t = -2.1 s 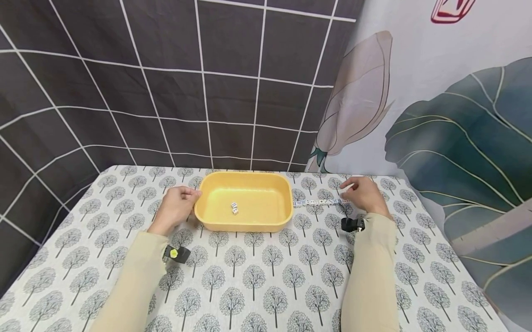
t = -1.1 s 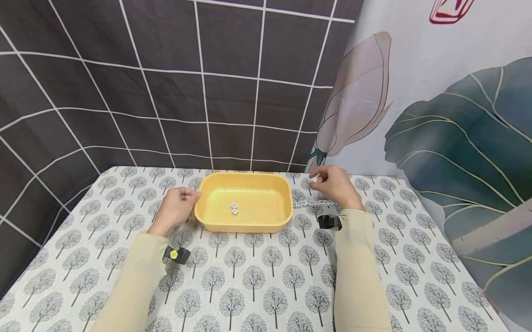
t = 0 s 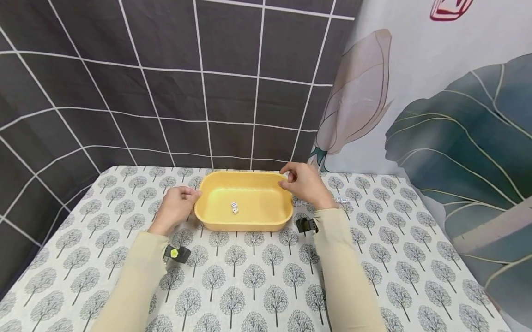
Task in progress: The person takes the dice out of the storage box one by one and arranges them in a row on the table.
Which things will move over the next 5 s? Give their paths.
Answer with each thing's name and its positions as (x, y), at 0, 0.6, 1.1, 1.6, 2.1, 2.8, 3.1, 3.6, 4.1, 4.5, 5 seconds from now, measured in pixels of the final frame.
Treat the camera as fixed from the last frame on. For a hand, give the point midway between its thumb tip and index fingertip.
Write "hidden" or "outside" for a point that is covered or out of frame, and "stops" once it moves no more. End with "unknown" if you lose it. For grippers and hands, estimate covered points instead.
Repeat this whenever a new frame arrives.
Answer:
small white die: (234, 205) (234, 205) (234, 205) (234, 205) (234, 205) (241, 207) (241, 208) (242, 208) (248, 201) (254, 195) (264, 191)
right hand: (283, 179) (263, 185) (248, 196) (241, 207) (237, 210) (240, 212) (244, 212) (247, 211) (251, 205) (258, 199) (268, 195)

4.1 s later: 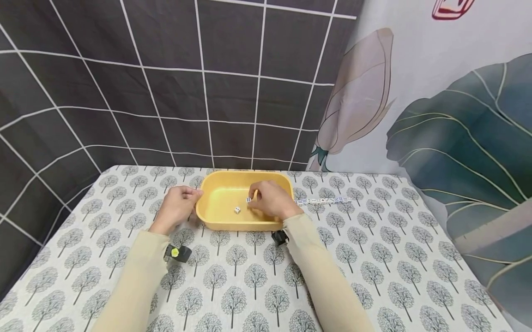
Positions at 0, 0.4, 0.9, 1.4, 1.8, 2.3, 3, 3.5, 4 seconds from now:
small white die: (249, 200) (255, 195) (265, 191) (276, 187) (285, 183) (296, 183) (309, 180) (319, 179) (330, 180)
small white tweezers: hidden hidden hidden hidden (291, 181) (302, 181) (316, 178) (327, 178) (338, 179)
right hand: (252, 205) (259, 198) (270, 195) (280, 191) (289, 187) (300, 185) (315, 183) (325, 183) (336, 183)

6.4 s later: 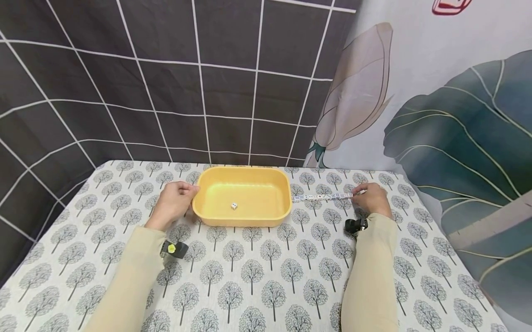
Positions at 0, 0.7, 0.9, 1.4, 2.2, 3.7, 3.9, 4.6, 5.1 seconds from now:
small white tweezers: (360, 192) (357, 188) (350, 183) (339, 177) (317, 172) hidden hidden hidden hidden
right hand: (356, 197) (355, 192) (350, 187) (337, 180) (315, 173) (260, 189) (253, 193) (237, 208) (237, 210)

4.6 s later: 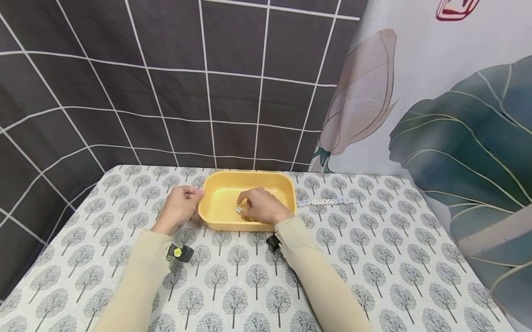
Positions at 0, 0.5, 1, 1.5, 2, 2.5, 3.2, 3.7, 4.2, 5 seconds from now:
small white die: (239, 209) (239, 209) (240, 208) (245, 203) (252, 196) (259, 192) (274, 185) (286, 180) (296, 178) (315, 176)
small white tweezers: hidden hidden hidden hidden hidden hidden (280, 183) (291, 179) (302, 177) (321, 175)
right hand: (242, 211) (241, 214) (243, 213) (247, 207) (255, 200) (262, 195) (277, 188) (289, 183) (300, 181) (318, 179)

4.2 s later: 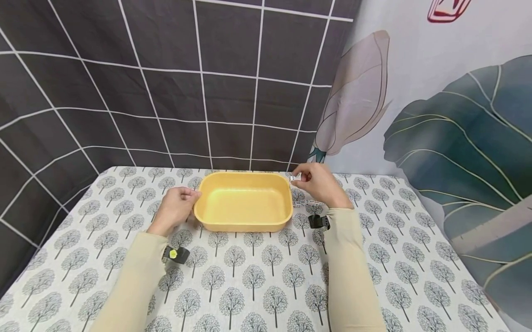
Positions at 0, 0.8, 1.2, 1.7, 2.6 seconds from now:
small white die: (292, 178) (311, 176) (319, 177) (332, 178) (353, 188)
small white tweezers: (298, 177) (316, 175) (326, 176) (339, 178) (360, 188)
right hand: (296, 181) (313, 179) (323, 179) (337, 181) (358, 189)

